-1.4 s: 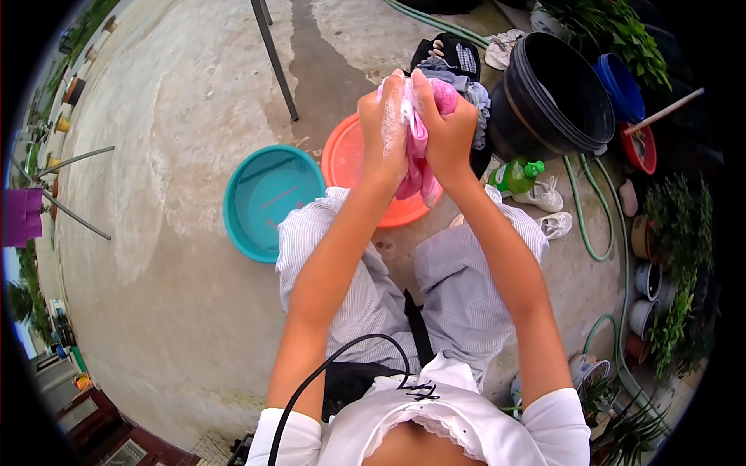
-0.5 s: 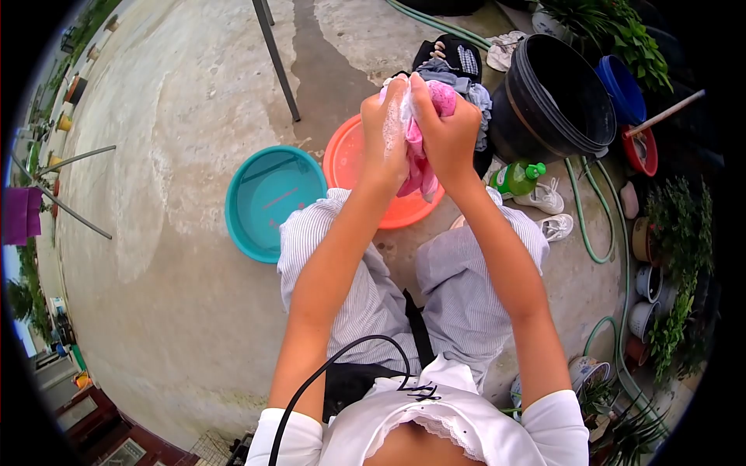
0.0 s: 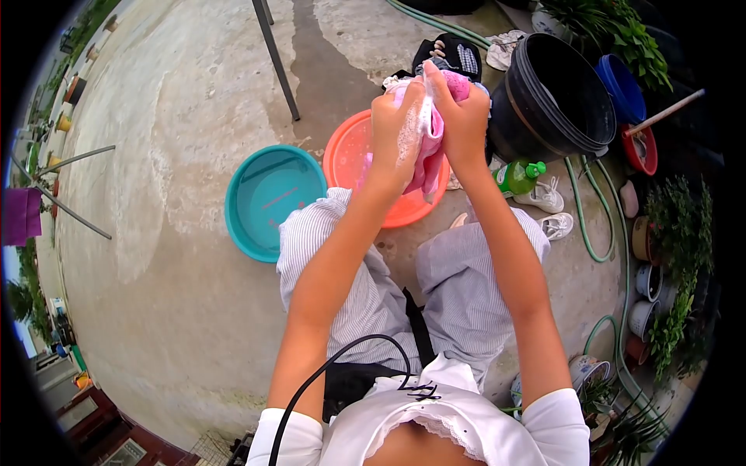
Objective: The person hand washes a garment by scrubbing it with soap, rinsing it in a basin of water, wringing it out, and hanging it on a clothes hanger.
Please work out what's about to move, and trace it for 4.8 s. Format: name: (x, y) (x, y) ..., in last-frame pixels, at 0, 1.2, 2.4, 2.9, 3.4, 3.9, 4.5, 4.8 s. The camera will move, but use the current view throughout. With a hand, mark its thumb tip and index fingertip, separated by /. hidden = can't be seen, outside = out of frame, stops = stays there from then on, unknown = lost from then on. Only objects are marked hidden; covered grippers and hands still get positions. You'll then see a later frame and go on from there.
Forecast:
pink soapy garment: (430, 130) (416, 135) (427, 131) (426, 131) (414, 135) (415, 120) (419, 118) (416, 124)
left hand: (414, 80)/(429, 101) (399, 68)/(413, 93) (411, 77)/(428, 97) (409, 78)/(426, 95) (402, 80)/(415, 99) (386, 69)/(396, 97) (353, 64)/(376, 81) (361, 60)/(383, 83)
right hand: (428, 71)/(432, 101) (413, 104)/(432, 124) (424, 69)/(432, 94) (420, 71)/(429, 100) (405, 86)/(420, 111) (393, 105)/(408, 124) (475, 60)/(456, 60) (431, 85)/(432, 103)

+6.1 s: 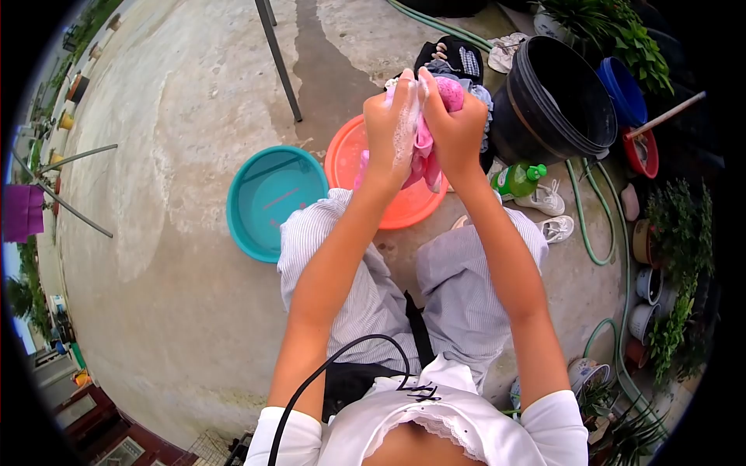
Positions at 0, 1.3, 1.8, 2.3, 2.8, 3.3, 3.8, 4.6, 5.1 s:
pink soapy garment: (424, 133) (412, 138) (417, 136) (417, 134) (427, 134) (410, 124) (410, 130) (423, 130) (419, 131)
left hand: (407, 76)/(419, 98) (394, 70)/(406, 92) (397, 71)/(408, 102) (401, 71)/(412, 88) (406, 68)/(416, 108) (366, 53)/(383, 80) (379, 62)/(396, 87) (402, 73)/(418, 88) (402, 75)/(414, 99)
right hand: (421, 80)/(430, 109) (408, 93)/(418, 120) (417, 85)/(422, 113) (416, 83)/(423, 113) (426, 80)/(430, 105) (380, 143)/(400, 139) (372, 132)/(400, 143) (416, 74)/(423, 98) (413, 81)/(426, 107)

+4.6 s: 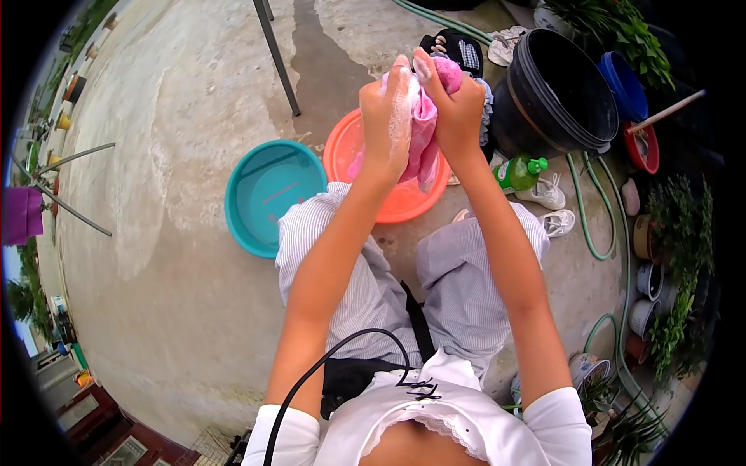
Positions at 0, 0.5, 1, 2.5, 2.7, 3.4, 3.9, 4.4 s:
pink soapy garment: (423, 121) (419, 122) (417, 123) (410, 112) (431, 120) (410, 110) (411, 125) (426, 121)
left hand: (401, 62)/(418, 78) (401, 64)/(414, 89) (397, 63)/(417, 86) (384, 61)/(398, 88) (411, 69)/(423, 89) (380, 54)/(395, 72) (393, 61)/(408, 81) (405, 65)/(420, 85)
right hand: (415, 64)/(423, 88) (412, 70)/(426, 98) (412, 71)/(420, 95) (384, 98)/(403, 116) (421, 63)/(429, 91) (383, 104)/(403, 119) (405, 77)/(416, 102) (420, 66)/(423, 92)

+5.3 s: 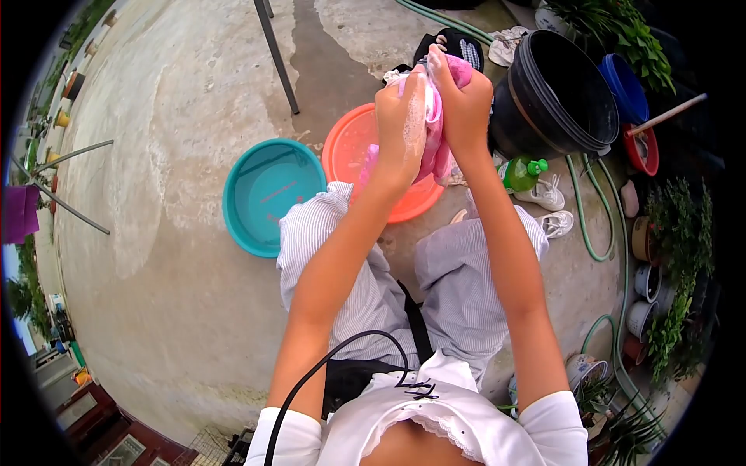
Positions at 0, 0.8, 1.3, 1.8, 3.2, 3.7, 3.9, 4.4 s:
pink soapy garment: (434, 119) (415, 113) (411, 116) (414, 116) (430, 124) (426, 124) (411, 122) (415, 127)
left hand: (414, 69)/(428, 96) (386, 60)/(403, 80) (381, 59)/(399, 85) (384, 62)/(403, 82) (411, 70)/(429, 90) (405, 68)/(427, 86) (388, 63)/(404, 80) (395, 65)/(416, 81)
right hand: (430, 56)/(432, 82) (394, 93)/(409, 116) (386, 105)/(404, 125) (388, 101)/(404, 122) (429, 59)/(429, 87) (420, 61)/(422, 88) (394, 90)/(407, 111) (411, 74)/(419, 101)

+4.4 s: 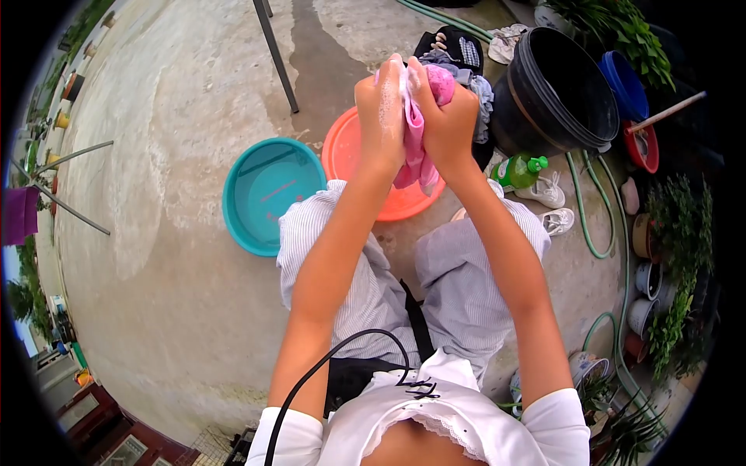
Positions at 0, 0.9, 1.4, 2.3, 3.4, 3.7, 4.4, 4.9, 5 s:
pink soapy garment: (414, 123) (422, 119) (418, 119) (412, 108) (409, 105) (422, 118) (412, 106) stops
left hand: (393, 62)/(414, 78) (406, 65)/(420, 90) (402, 64)/(420, 86) (390, 53)/(400, 78) (384, 55)/(398, 82) (404, 62)/(420, 83) (382, 55)/(389, 86) (383, 53)/(389, 86) (377, 53)/(383, 83)
right hand: (409, 71)/(417, 97) (422, 58)/(418, 87) (415, 62)/(418, 91) (389, 89)/(403, 111) (383, 96)/(400, 113) (422, 58)/(422, 88) (393, 83)/(402, 105) (388, 92)/(400, 112) (381, 98)/(396, 116)

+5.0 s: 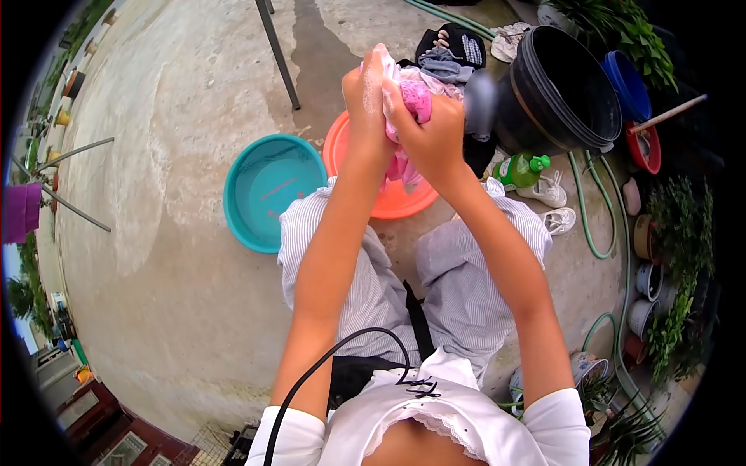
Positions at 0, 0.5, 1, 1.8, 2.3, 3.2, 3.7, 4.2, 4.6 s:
pink soapy garment: (411, 105) (415, 106) (406, 121) (424, 118) (413, 121) (405, 117) (417, 118) (427, 120) (426, 119)
left hand: (380, 50)/(386, 81) (386, 50)/(390, 83) (389, 51)/(404, 76) (408, 61)/(425, 86) (403, 54)/(414, 82) (385, 49)/(394, 80) (399, 53)/(416, 78) (412, 62)/(426, 85) (409, 62)/(427, 83)
right hand: (384, 95)/(399, 113) (386, 92)/(399, 110) (399, 80)/(411, 102) (421, 55)/(424, 83) (409, 68)/(415, 95) (392, 87)/(405, 109) (412, 68)/(414, 97) (425, 60)/(420, 84) (423, 51)/(419, 80)

